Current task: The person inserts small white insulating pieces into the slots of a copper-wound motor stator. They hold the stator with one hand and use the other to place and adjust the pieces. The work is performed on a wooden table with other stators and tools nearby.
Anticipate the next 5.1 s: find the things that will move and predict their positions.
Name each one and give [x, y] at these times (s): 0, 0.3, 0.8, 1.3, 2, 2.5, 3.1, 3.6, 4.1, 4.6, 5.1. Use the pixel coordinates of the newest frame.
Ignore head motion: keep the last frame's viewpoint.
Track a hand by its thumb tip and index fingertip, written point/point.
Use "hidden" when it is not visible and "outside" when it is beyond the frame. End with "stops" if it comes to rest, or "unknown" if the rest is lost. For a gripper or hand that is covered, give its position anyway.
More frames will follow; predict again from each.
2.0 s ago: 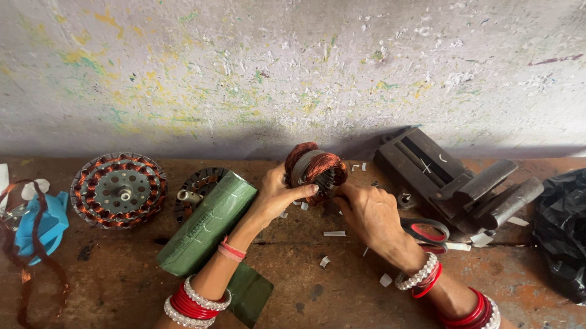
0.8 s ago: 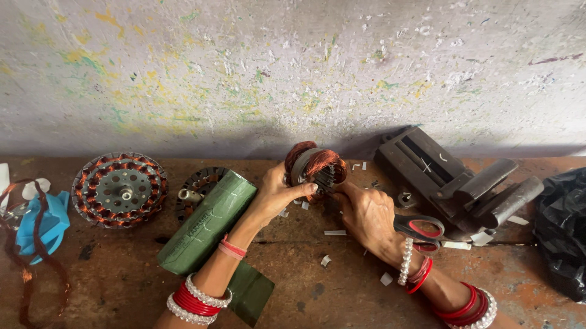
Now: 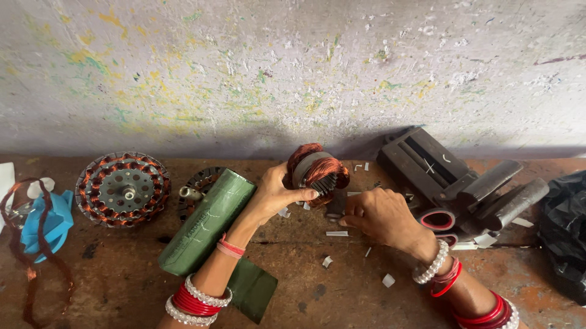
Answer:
right hand: [343, 221]/[350, 214] [334, 211]/[334, 194] [333, 214]/[327, 191] [336, 215]/[325, 198] [344, 204]/[337, 195] [346, 209]/[338, 202] [340, 208]/[337, 195] [335, 207]/[333, 189] [336, 205]/[335, 191] [346, 230]/[347, 213] [350, 203]/[349, 213]

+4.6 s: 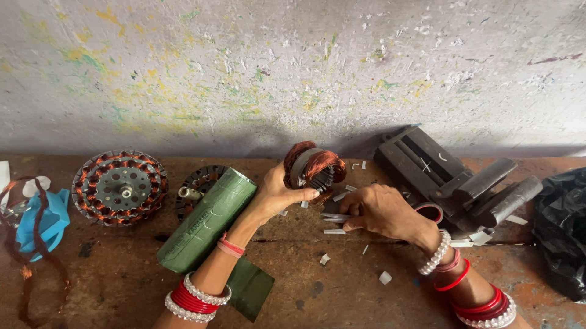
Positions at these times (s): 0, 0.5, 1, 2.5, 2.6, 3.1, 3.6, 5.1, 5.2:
scissors with red and grey handles: [386, 221] [390, 217] [391, 212] [391, 214] [391, 214] [391, 213] [394, 208] [379, 231] [379, 231]
right hand: [344, 230]/[345, 213] [347, 203]/[347, 213] [341, 198]/[341, 191] [338, 198]/[340, 191] [338, 198]/[338, 190] [339, 197]/[338, 188] [341, 183]/[346, 185] [325, 190]/[327, 187] [324, 191]/[328, 191]

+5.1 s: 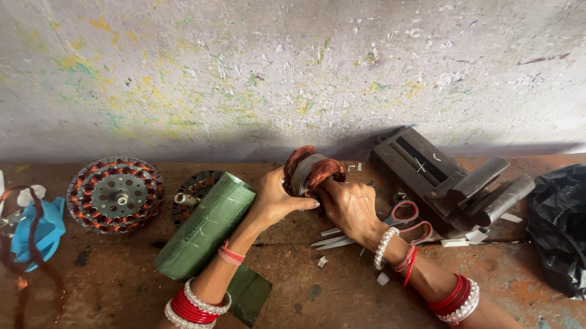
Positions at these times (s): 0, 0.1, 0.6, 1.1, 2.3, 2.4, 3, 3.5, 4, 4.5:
copper-wound stator with grey core: [313, 173] [314, 173] [312, 173] [312, 173] [302, 178] [301, 178] [303, 173] [303, 174] [304, 176] [298, 171]
small white insulating strip: hidden hidden [334, 192] [343, 207] hidden hidden hidden hidden hidden hidden
left hand: [317, 205]/[309, 174] [318, 204]/[309, 171] [312, 203]/[307, 171] [311, 202]/[305, 165] [306, 177]/[284, 151] [304, 182]/[288, 153] [310, 186]/[288, 148] [312, 182]/[293, 154] [309, 190]/[296, 157] [307, 184]/[290, 151]
right hand: [322, 192]/[323, 189] [321, 192]/[325, 192] [343, 192]/[343, 188] [351, 199]/[352, 193] [331, 214]/[315, 197] [330, 215]/[316, 198] [309, 216]/[317, 188] [315, 203]/[320, 196] [320, 207]/[320, 200] [329, 198]/[329, 189]

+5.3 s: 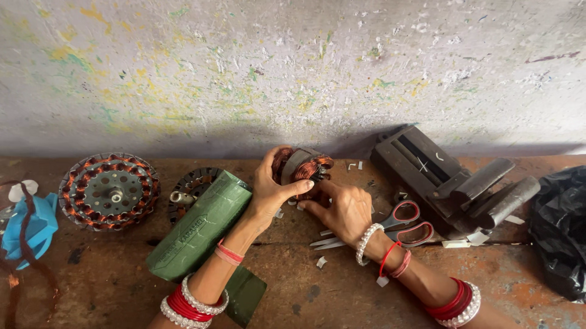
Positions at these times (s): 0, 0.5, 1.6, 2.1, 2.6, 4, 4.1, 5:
right hand: [303, 204]/[316, 192] [313, 196]/[316, 192] [311, 193]/[314, 192] [313, 197]/[315, 188] [316, 186]/[316, 191] [338, 192]/[331, 183] [345, 184]/[339, 176] [323, 192]/[329, 185]

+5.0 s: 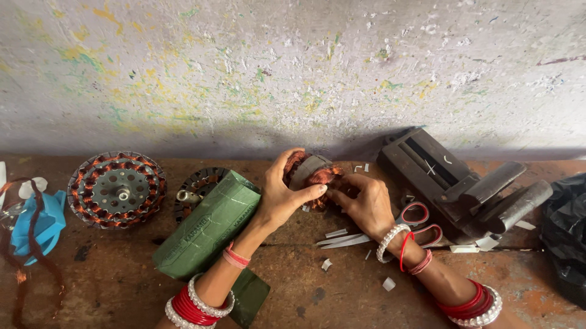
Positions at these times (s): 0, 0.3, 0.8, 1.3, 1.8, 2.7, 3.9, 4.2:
left hand: [322, 189]/[307, 154] [319, 183]/[305, 154] [320, 182]/[306, 152] [323, 188]/[313, 157] [311, 173]/[301, 151] [313, 185]/[305, 151] stops
right hand: [331, 193]/[337, 186] [330, 189]/[333, 184] [332, 191]/[332, 184] [332, 190]/[333, 181] [339, 185]/[337, 177] [327, 186]/[332, 189] [317, 200]/[322, 195] [327, 192]/[326, 192]

